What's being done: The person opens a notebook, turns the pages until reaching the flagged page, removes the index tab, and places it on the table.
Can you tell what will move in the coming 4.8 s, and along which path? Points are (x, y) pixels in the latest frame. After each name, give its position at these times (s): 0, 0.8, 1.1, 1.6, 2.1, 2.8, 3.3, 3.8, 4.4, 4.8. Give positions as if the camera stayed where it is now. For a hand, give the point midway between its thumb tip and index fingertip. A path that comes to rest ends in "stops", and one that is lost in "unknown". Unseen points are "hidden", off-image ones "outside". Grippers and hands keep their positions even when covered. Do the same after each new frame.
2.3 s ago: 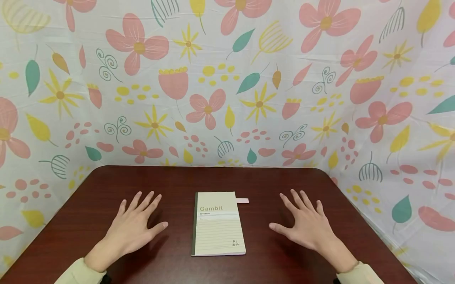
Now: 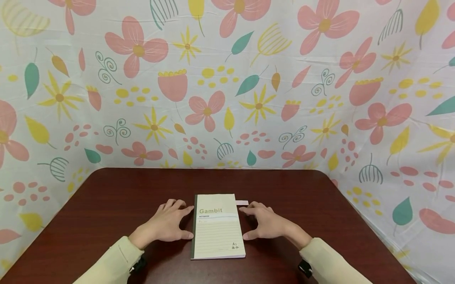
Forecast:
right hand: (249, 222) (247, 222) (247, 223) (247, 222) (247, 220) (247, 217) (246, 215) (243, 210) (236, 203) (229, 201)

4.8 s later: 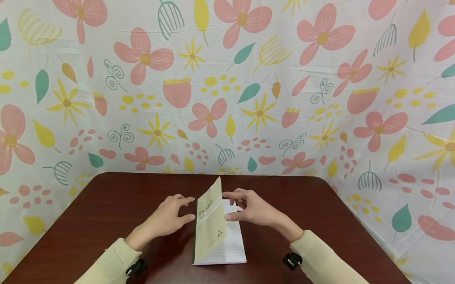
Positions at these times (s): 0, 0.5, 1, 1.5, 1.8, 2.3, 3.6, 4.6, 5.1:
pale green Gambit notebook: (216, 227) (215, 227) (215, 228) (212, 228) (207, 227) (200, 227) (194, 229) stops
left hand: (202, 209) (204, 198) (203, 195) (192, 193) (186, 196) (172, 201) (159, 221) stops
right hand: (230, 206) (222, 203) (211, 205) (199, 215) (195, 223) (203, 228) (240, 234) (241, 232) (238, 230)

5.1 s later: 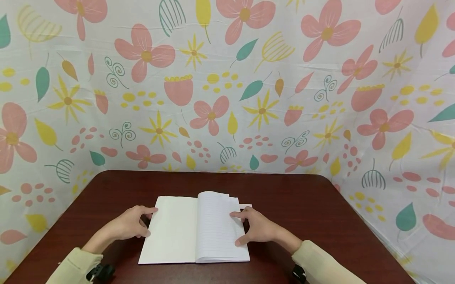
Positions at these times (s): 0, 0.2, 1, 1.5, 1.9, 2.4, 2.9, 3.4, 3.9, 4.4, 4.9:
right hand: (240, 228) (241, 229) (235, 229) (231, 227) (229, 226) (225, 219) (221, 216) (215, 215) (209, 216) (204, 217) (198, 216)

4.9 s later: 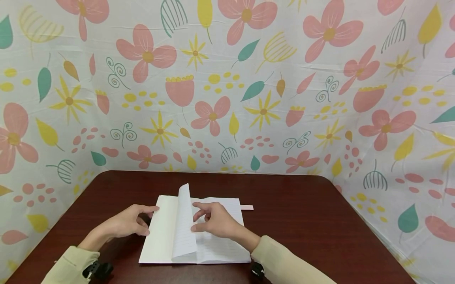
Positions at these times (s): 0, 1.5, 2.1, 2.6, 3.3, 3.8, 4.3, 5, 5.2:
right hand: (199, 216) (193, 228) (204, 224) (227, 222) (249, 222) (252, 226) (249, 228) stops

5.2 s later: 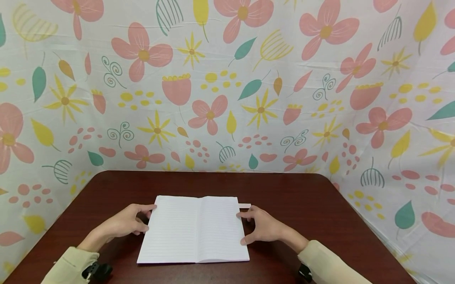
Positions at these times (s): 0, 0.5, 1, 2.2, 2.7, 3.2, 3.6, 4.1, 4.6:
right hand: (245, 228) (245, 229) (242, 228) (237, 225) (233, 224) (228, 223) (222, 223) (216, 231) (216, 236)

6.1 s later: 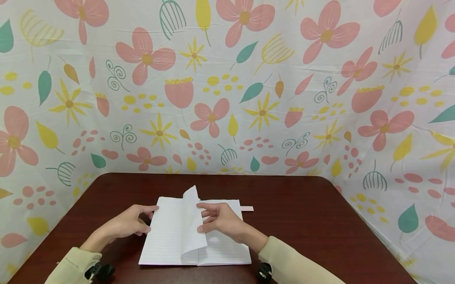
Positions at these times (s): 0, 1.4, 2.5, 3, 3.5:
right hand: (204, 218) (187, 222) (201, 229) (232, 228) (248, 231)

